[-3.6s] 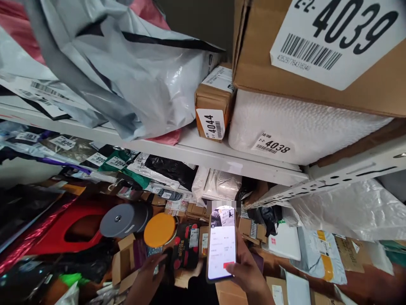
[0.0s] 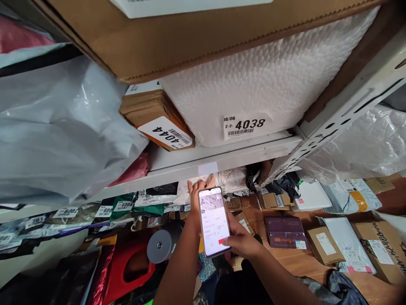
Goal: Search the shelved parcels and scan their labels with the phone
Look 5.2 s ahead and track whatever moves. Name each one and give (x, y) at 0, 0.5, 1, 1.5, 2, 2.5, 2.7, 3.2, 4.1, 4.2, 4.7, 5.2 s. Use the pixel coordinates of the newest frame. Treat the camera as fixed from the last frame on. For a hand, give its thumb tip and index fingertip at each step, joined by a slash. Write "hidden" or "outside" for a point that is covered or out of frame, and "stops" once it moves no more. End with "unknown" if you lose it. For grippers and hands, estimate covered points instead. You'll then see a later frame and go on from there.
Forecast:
smartphone: (214, 221) (235, 226) (242, 223) (242, 227) (235, 220) (221, 203) (213, 191) (210, 189) (215, 193) (216, 193) (228, 196) (248, 207)
white mailer with barcode: (182, 193) (186, 193) (188, 191) (188, 192) (186, 194) (178, 203) stops
white plastic mailer: hidden (212, 187) (217, 186) (213, 188) (211, 188) (203, 187) (196, 184) (192, 182) (195, 184) (196, 184) (205, 188) (208, 189)
right hand: (222, 247)/(215, 209) (244, 250)/(236, 213) (250, 246)/(245, 209) (257, 255)/(246, 212) (244, 240)/(237, 205) (229, 206)/(224, 193) (222, 185)/(216, 181) (219, 178)/(212, 177) (219, 210)/(217, 183) (220, 212)/(219, 184) (233, 217)/(230, 185) (253, 229)/(251, 195)

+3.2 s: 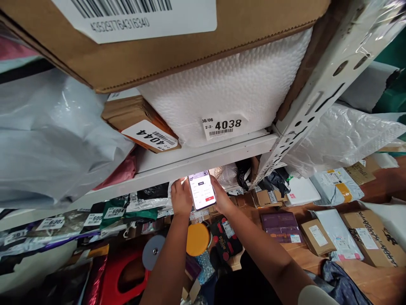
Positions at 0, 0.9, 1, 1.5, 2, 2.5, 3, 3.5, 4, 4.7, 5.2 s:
smartphone: (202, 189) (206, 193) (207, 193) (219, 194) (239, 204) (238, 213) (237, 219) (242, 220) (226, 193) (211, 187) (209, 189)
white plastic mailer: (185, 184) (188, 186) (189, 186) (197, 189) (201, 189) (202, 182) (201, 182) (203, 190) (198, 191) (192, 194) (191, 194)
left hand: (188, 187)/(189, 180) (189, 187)/(190, 179) (189, 187)/(189, 179) (188, 186)/(189, 178) (188, 186)/(189, 178) (214, 178)/(205, 180) (208, 173)/(207, 179) (197, 171)/(198, 176) unknown
right hand: (210, 178)/(204, 178) (210, 209)/(208, 183) (212, 210)/(210, 183) (224, 214)/(221, 184) (243, 224)/(242, 192) (243, 236)/(241, 198) (244, 243)/(240, 203) (251, 238)/(246, 204) (235, 182)/(225, 181) (217, 172)/(207, 175) (214, 189)/(208, 175)

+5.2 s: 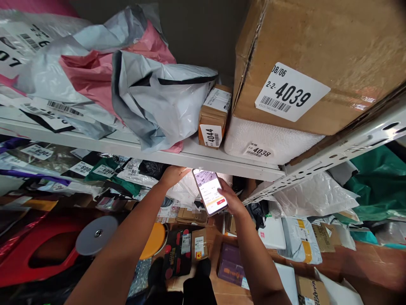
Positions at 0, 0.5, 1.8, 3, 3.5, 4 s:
smartphone: (210, 190) (210, 191) (210, 191) (222, 204) (235, 242) (241, 252)
white plastic mailer: (185, 188) (185, 188) (185, 188) (195, 186) stops
left hand: (188, 170)/(186, 173) (189, 170)/(186, 175) (189, 170)/(187, 174) (192, 172)/(191, 174) (218, 181)/(213, 172) (223, 178)/(215, 168)
right hand: (216, 191)/(212, 178) (212, 209)/(212, 178) (213, 212)/(211, 181) (223, 224)/(227, 196) (245, 268)/(240, 230) (253, 282)/(246, 241)

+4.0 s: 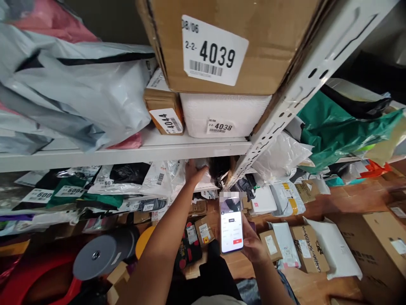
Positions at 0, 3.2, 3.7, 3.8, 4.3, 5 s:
smartphone: (231, 223) (224, 184) (224, 193) (224, 196) (248, 241) (239, 214)
right hand: (244, 242)/(235, 213) (228, 186)/(224, 175) (232, 207)/(225, 184) (233, 211)/(226, 187) (248, 261)/(252, 224) (249, 228)/(233, 203)

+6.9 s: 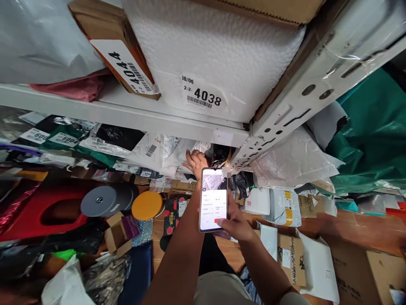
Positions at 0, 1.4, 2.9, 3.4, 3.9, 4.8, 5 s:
smartphone: (213, 199) (225, 218) (210, 189) (212, 195) (218, 214) (218, 224) (220, 226)
glossy pale plastic parcel: (194, 152) (191, 153) hidden hidden (185, 153) (189, 151) (190, 153)
left hand: (201, 157)/(201, 155) (211, 145)/(207, 147) unknown
right hand: (216, 223)/(216, 192) (228, 240)/(227, 206) (220, 191)/(218, 176) (211, 218)/(217, 184) (220, 245)/(224, 200) (220, 257)/(222, 211) (222, 257)/(224, 209)

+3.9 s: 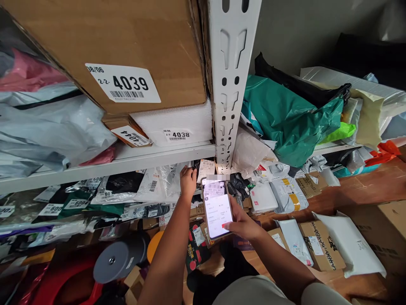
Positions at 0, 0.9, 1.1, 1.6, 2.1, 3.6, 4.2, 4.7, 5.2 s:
smartphone: (217, 208) (222, 219) (224, 220) (224, 221) (223, 221) outside outside outside outside
glossy pale plastic parcel: (181, 176) (184, 174) (185, 175) (184, 176) (185, 175) (190, 181) stops
right hand: (224, 228)/(219, 197) (230, 241)/(223, 208) (231, 240)/(224, 206) (231, 241)/(225, 208) (230, 243)/(224, 208) outside outside outside outside

